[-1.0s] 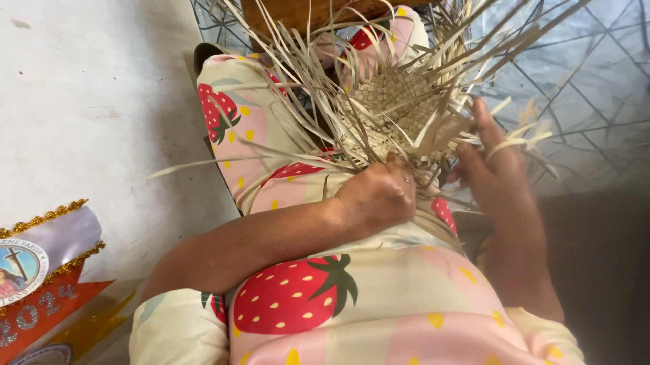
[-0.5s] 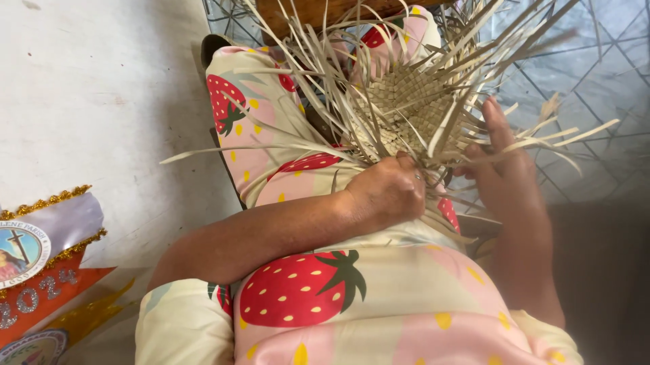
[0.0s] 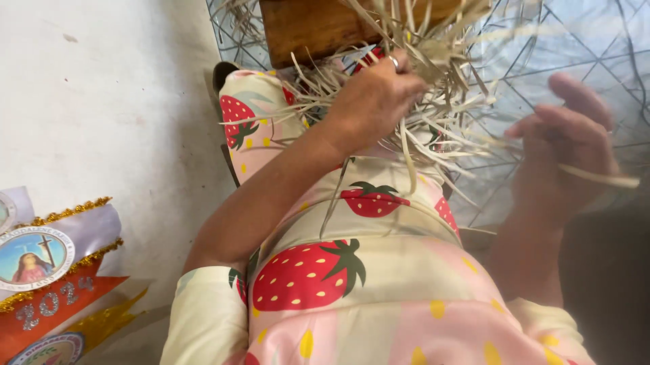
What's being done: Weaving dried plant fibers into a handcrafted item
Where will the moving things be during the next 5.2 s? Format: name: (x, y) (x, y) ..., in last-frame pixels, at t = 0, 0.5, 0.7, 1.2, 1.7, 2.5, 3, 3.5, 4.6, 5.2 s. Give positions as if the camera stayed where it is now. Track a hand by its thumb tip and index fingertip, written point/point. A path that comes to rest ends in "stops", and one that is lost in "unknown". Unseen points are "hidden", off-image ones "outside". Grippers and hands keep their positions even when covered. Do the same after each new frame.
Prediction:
partly woven straw piece with loose strands: (432, 71) (422, 84) (415, 87) (410, 96) (410, 99) (411, 93) (410, 100) (398, 94) (395, 103) (393, 114)
left hand: (418, 96)/(419, 96) (398, 105)/(404, 113) (401, 113)/(401, 119) (408, 130)/(408, 134) (394, 120)/(391, 120) (389, 108)/(387, 108) (397, 98)/(391, 89) (408, 103)/(409, 92) (392, 100)/(389, 59) (351, 117)/(336, 93)
right hand: (526, 123)/(539, 114) (415, 130)/(412, 123) (403, 135)/(398, 135) (436, 120)/(435, 122) (410, 106)/(418, 100) unknown

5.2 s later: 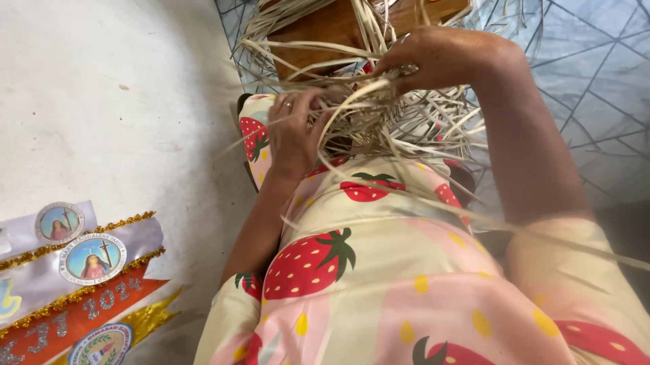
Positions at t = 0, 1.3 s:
partly woven straw piece with loose strands: (376, 106) (390, 97)
left hand: (335, 112)/(323, 95) (355, 105)/(368, 100)
right hand: (399, 93)/(373, 72) (391, 88)/(409, 75)

